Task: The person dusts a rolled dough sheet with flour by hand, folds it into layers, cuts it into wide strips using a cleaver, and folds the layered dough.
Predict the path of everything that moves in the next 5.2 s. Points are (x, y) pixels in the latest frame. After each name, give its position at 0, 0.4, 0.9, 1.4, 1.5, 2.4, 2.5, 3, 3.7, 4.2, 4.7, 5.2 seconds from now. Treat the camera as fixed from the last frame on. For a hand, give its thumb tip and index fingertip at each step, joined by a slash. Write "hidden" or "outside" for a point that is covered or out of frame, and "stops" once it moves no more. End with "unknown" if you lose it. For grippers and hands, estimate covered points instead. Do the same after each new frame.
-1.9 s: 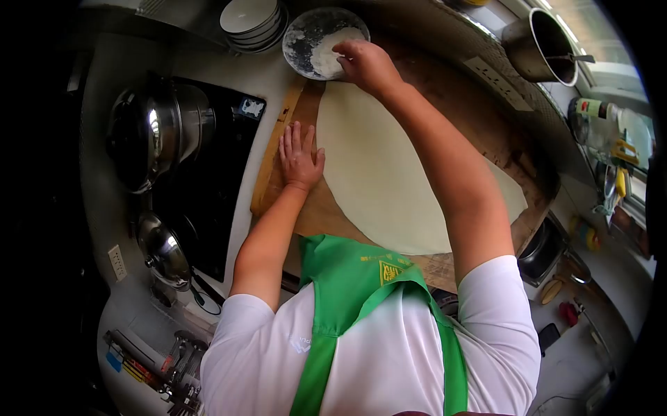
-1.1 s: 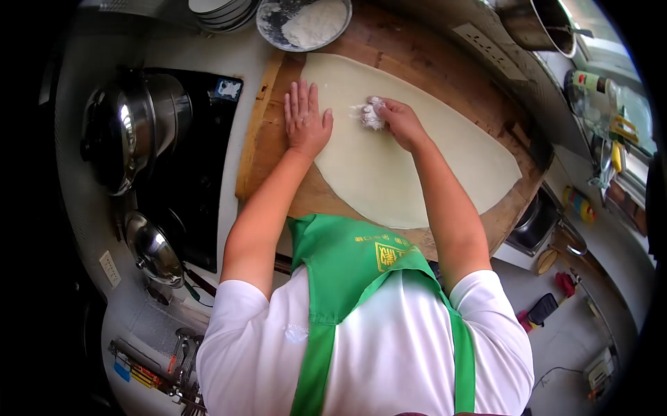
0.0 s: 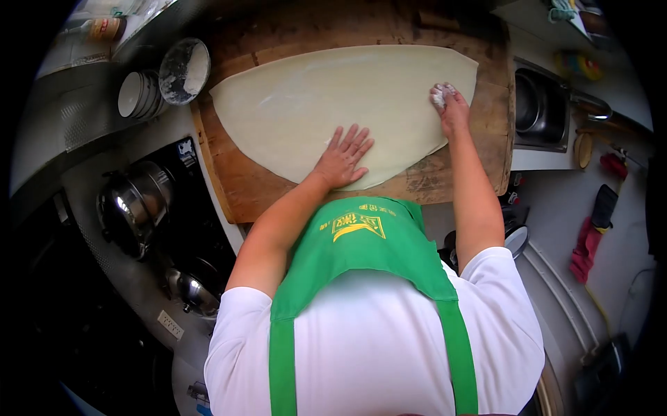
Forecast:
left hand: (365, 166)/(370, 138) (270, 116)/(256, 96) (265, 118)/(251, 100) (357, 111)/(353, 82) (362, 115)/(363, 89) (282, 92)/(257, 79) (328, 86)/(308, 62) (322, 94)/(320, 70) (260, 150)/(246, 129) stops
right hand: (446, 92)/(444, 84) (307, 77)/(304, 73) (240, 97)/(237, 76) (424, 89)/(445, 70) (404, 89)/(423, 66) (372, 78)/(375, 52) (431, 78)/(445, 59) (403, 79)/(422, 58) (236, 78)/(228, 74) (194, 80)/(192, 82) (203, 71)/(201, 72) (360, 91)/(361, 76)

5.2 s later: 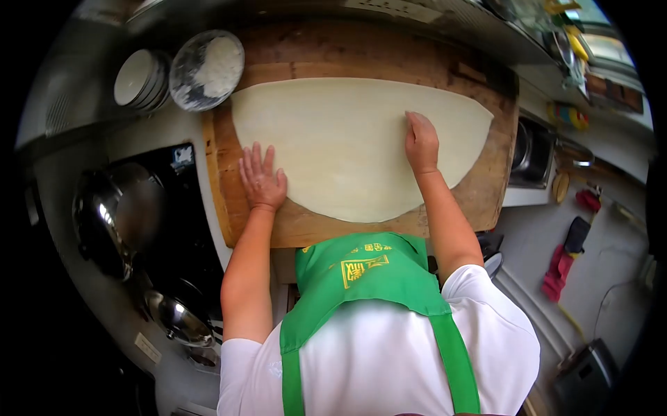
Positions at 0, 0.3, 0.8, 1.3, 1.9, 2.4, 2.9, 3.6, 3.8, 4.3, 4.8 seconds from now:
large rolled dough sheet: (354, 144) (354, 144) (354, 144) (354, 144) (354, 144) (354, 144) (354, 144) (358, 127) (359, 125) (362, 118) (352, 153)
left hand: (280, 171)/(271, 147) (281, 170)/(272, 146) (279, 170)/(264, 146) (254, 164)/(228, 153) (301, 105)/(280, 82) (362, 186)/(373, 163) (288, 190)/(273, 175) (306, 209)/(314, 202) (304, 201)/(317, 196) (323, 191)/(326, 194) (302, 223)/(310, 222)
right hand: (400, 127)/(403, 112) (416, 141)/(444, 129) (374, 141)/(397, 112) (286, 183)/(271, 162) (372, 108)/(379, 82) (392, 171)/(408, 150) (469, 154)/(481, 144) (450, 177)/(444, 174) (448, 175)/(441, 173) (433, 172)/(430, 171) (415, 212)/(413, 209)

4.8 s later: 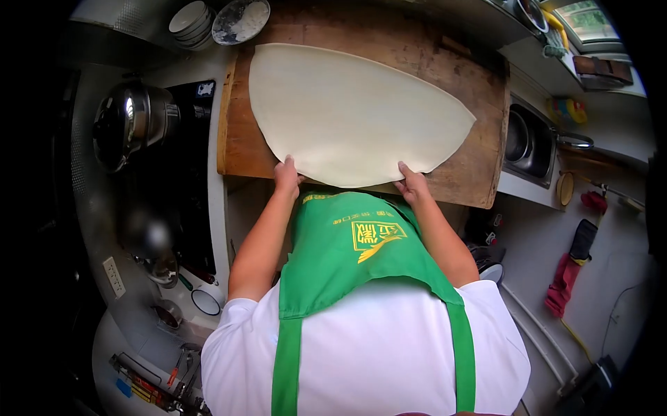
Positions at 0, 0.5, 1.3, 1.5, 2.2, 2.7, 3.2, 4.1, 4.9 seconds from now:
large rolled dough sheet: (349, 114) (346, 135) (354, 127) (361, 111) (366, 106) (365, 101) (364, 102) (362, 96) (363, 96)
left hand: (290, 155)/(298, 158) (311, 181)/(317, 194) (315, 93)/(324, 105) (329, 29)/(334, 36) (339, 58)/(343, 69) (352, 33)/(354, 41) (301, 20)/(303, 30) (293, 46)/(283, 37) (274, 112)/(262, 122)
right hand: (400, 162)/(400, 163) (381, 183)/(374, 193) (403, 105)/(391, 114) (422, 47)/(411, 52) (418, 75)/(409, 84) (427, 52)/(419, 58) (458, 71)/(448, 75) (476, 92)/(474, 92) (444, 148)/(449, 152)

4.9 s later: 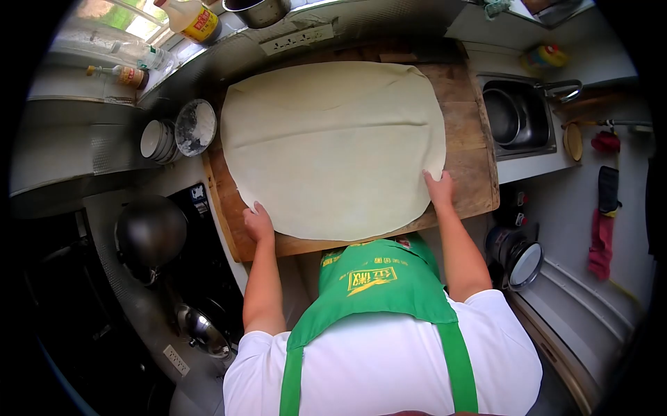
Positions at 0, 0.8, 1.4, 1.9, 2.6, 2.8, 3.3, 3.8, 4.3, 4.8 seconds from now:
cleaver with wooden handle: (425, 54) (425, 54) (425, 54) (425, 54) (425, 54) (425, 54) (425, 54) (437, 57) (477, 97) (414, 112)
left hand: (257, 202)/(252, 212) (256, 229)/(255, 232) (335, 165)/(325, 148) (385, 152)/(377, 128) (313, 152)/(293, 136) (282, 151)/(264, 138) (259, 165)/(239, 161) (282, 156)/(258, 149) (420, 161)/(415, 135) (309, 161)/(294, 145)
right hand: (426, 172)/(433, 173) (435, 198)/(433, 197) (438, 129)/(436, 133) (406, 147)/(408, 125) (411, 132)/(418, 107) (424, 111)/(431, 92) (401, 52)/(408, 51) (413, 61)/(418, 64) (471, 135)/(486, 126) (424, 148)/(423, 135)

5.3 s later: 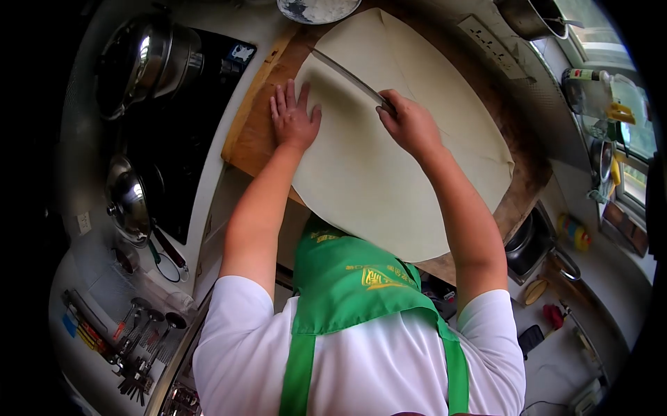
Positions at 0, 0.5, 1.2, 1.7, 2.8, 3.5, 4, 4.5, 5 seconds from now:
large rolled dough sheet: (396, 146) (396, 146) (396, 146) (396, 146) (396, 146) (396, 146) (408, 134) (413, 127) (436, 145)
cleaver with wooden handle: (352, 79) (338, 71) (390, 94) (476, 172) (542, 223) (535, 190) (534, 197) stops
left hand: (318, 107)/(307, 83) (320, 108)/(308, 83) (336, 118)/(336, 91) (334, 118)/(337, 90) (347, 146)/(344, 136) (313, 96)/(301, 88) (339, 47)/(311, 47) (348, 42)/(339, 47) (322, 31)/(331, 42)
right hand: (383, 108)/(383, 97) (370, 96)/(367, 87) (428, 129)/(430, 124) (498, 208)/(499, 200) (529, 248)/(540, 238) (523, 216)/(531, 206) (503, 182)/(504, 187) (502, 178)/(496, 176) (543, 237)/(539, 232)

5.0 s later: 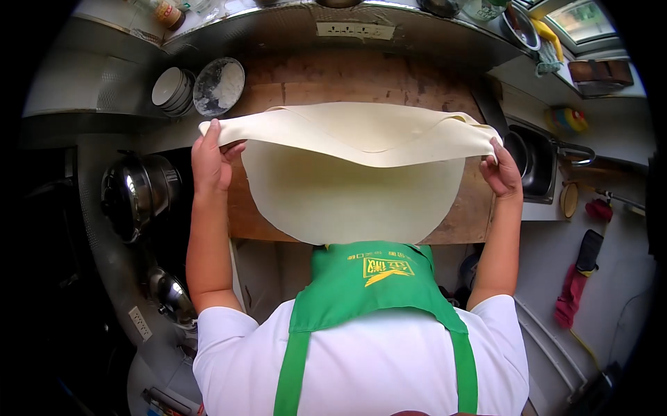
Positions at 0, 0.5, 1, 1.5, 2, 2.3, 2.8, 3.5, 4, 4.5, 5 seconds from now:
large rolled dough sheet: (354, 135) (353, 180) (351, 182) (360, 179) (352, 176) (344, 176) (350, 192) (323, 218) (276, 222) (271, 216) (327, 212)
left hand: (206, 127)/(218, 127) (244, 164)/(251, 163) (270, 158)/(255, 147) (291, 166)/(289, 157) (332, 201)/(333, 195) (351, 222)/(351, 215) (383, 213)/(381, 207) (291, 261)/(298, 251) (206, 278)/(215, 274) (185, 283)/(192, 281) (203, 221)/(211, 221)
right hand: (500, 142)/(493, 140) (458, 167)/(454, 168) (444, 160)/(459, 150) (439, 160)/(446, 148) (441, 161)/(446, 151) (440, 163)/(444, 159) (408, 211)/(405, 202) (327, 201)/(302, 189) (288, 192)/(279, 187) (305, 202)/(305, 196) (398, 189)/(404, 193)

